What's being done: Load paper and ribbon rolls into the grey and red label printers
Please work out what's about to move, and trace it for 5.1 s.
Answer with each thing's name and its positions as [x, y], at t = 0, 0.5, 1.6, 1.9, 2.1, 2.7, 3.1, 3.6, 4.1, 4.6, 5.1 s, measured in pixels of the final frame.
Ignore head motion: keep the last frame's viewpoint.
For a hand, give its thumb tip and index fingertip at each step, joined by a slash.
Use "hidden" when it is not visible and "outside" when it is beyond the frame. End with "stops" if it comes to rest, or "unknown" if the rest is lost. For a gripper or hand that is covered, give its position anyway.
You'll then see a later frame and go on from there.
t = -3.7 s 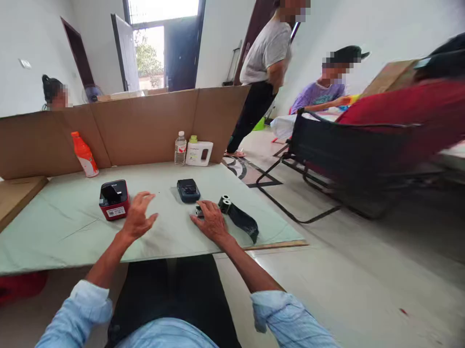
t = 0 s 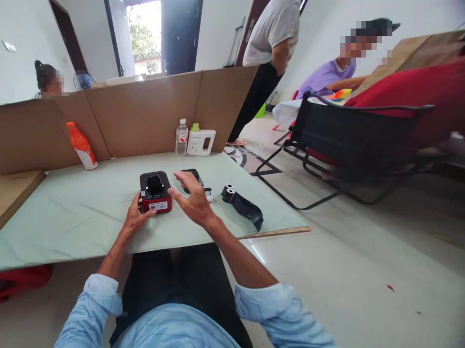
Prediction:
right hand: [168, 189]/[169, 174] [161, 204]/[164, 185] [161, 184]/[159, 185] [164, 191]/[161, 185] [163, 196]/[162, 185] [160, 208]/[166, 188] [161, 208]/[166, 189] [160, 208]/[165, 189] [161, 206]/[167, 187] [156, 188]/[155, 178] [148, 162]/[150, 167]

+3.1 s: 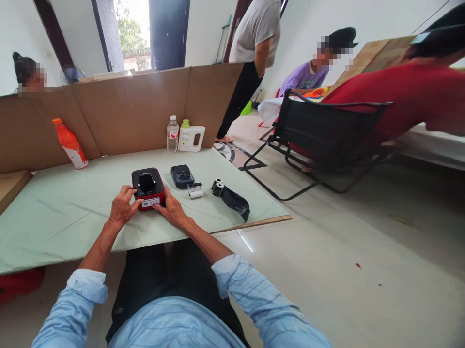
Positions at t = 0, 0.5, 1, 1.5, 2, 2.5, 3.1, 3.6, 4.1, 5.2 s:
roll with black trailing strip: hidden [145, 184] [145, 186] [145, 180] [143, 177] [143, 173] [147, 183] [169, 184] [232, 161] [221, 176]
left hand: [141, 198]/[138, 192] [139, 195]/[139, 189] [143, 190]/[147, 189] [142, 185]/[142, 189] [144, 183]/[146, 181] [145, 180]/[148, 176] [144, 186]/[149, 187] [160, 185]/[173, 181] [225, 162]/[232, 163] [212, 184]/[223, 175]
right hand: [154, 205]/[158, 185] [153, 205]/[157, 186] [154, 203]/[159, 184] [148, 184]/[148, 175] [139, 159]/[142, 163] [146, 156]/[148, 160] [155, 193]/[151, 194] [194, 223]/[188, 222] [268, 193]/[260, 192] [237, 203]/[231, 201]

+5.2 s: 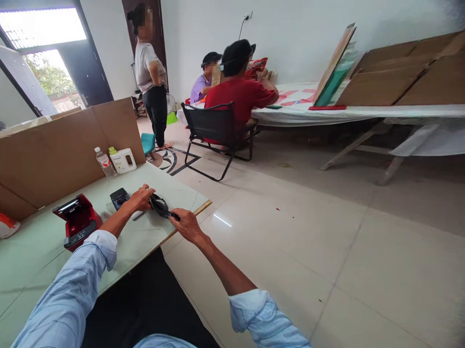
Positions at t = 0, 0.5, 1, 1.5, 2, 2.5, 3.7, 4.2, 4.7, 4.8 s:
roll with black trailing strip: hidden [152, 202] [144, 201] [121, 221] [98, 244] [84, 233] [81, 229] [84, 232] [88, 230] [88, 230]
left hand: [149, 207]/[155, 195] [148, 207]/[150, 198] [140, 204]/[148, 197] [120, 224]/[128, 217] [98, 246]/[104, 241] [79, 237]/[85, 231] [82, 234]/[80, 236] [83, 237]/[88, 235] [87, 234]/[92, 231] [86, 234]/[92, 231]
right hand: [171, 217]/[167, 217] [167, 220]/[166, 217] [164, 224]/[172, 201] [131, 237]/[130, 216] [107, 245]/[100, 246] [92, 229]/[86, 232] [87, 227]/[83, 227] [92, 231]/[86, 231] stops

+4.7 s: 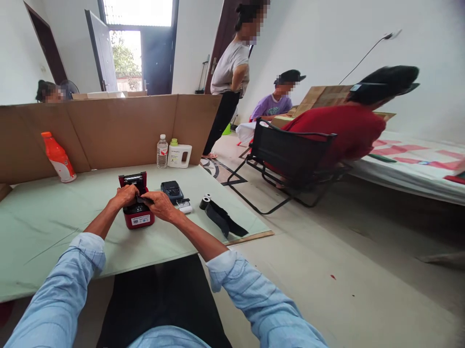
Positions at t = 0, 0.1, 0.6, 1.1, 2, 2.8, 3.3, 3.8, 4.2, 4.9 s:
red and black label printer: [137, 210] [137, 210] [137, 210] [138, 207] [138, 207] [137, 209] [137, 209] [138, 205] [138, 204] [96, 209]
left hand: [134, 201]/[139, 201] [134, 202]/[139, 201] [120, 189]/[119, 174] [123, 203]/[126, 190] [129, 219]/[128, 201] [134, 224]/[129, 202] [132, 222]/[129, 202] [132, 219]/[129, 199] [137, 221]/[129, 198] [98, 225]/[87, 203]
right hand: [142, 200]/[138, 201] [143, 200]/[137, 200] [144, 216]/[135, 212] [145, 220]/[134, 212] [150, 216]/[145, 197] [142, 225]/[148, 202] [143, 226]/[148, 205] [142, 224]/[149, 201] [142, 223]/[150, 200] [107, 224]/[109, 202]

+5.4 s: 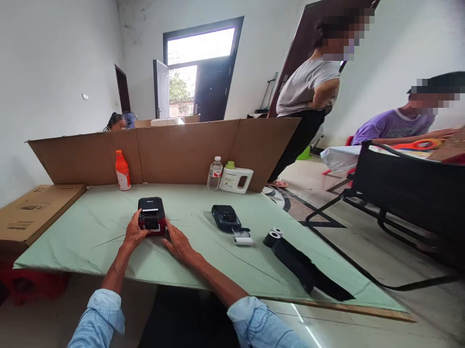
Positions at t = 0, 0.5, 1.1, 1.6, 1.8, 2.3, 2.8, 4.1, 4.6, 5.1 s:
grey label printer: [225, 217] [225, 217] [225, 217] [225, 217] [225, 217] [225, 208] [219, 206] [194, 217] [194, 214] [199, 216]
left hand: [152, 229]/[142, 209] [152, 226]/[142, 206] [151, 219]/[142, 202] [154, 222]/[152, 204] [169, 225]/[170, 210] [217, 223]/[215, 212] unknown
right hand: [163, 240]/[162, 219] [162, 240]/[163, 222] [172, 246]/[172, 234] [181, 246]/[181, 233] [193, 240]/[193, 229] [231, 207]/[232, 207] [225, 204]/[223, 208] [194, 229]/[202, 213] [193, 226]/[200, 215] [195, 229]/[202, 212]

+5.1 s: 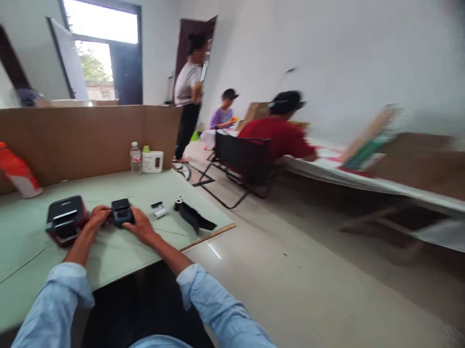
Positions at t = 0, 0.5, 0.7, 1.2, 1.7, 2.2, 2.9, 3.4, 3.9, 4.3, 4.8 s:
grey label printer: [122, 213] [120, 216] [120, 219] [120, 218] [121, 217] [122, 217] [124, 219] [126, 221] stops
left hand: [113, 211]/[110, 214] [112, 213]/[111, 209] [113, 207]/[111, 206] [114, 197]/[113, 202] [116, 206]/[117, 200] [117, 200]/[113, 198] [115, 198]/[115, 203] [113, 200]/[113, 206] [116, 197]/[117, 202] [118, 196]/[117, 200] [121, 195]/[120, 198]
right hand: [120, 227]/[124, 208] [122, 228]/[126, 209] [122, 228]/[126, 209] [123, 229]/[126, 209] [123, 228]/[126, 209] [122, 228]/[127, 209] [121, 227]/[128, 205] [124, 232]/[130, 208] [134, 212]/[133, 209] [132, 210]/[132, 208] [132, 207]/[129, 207]

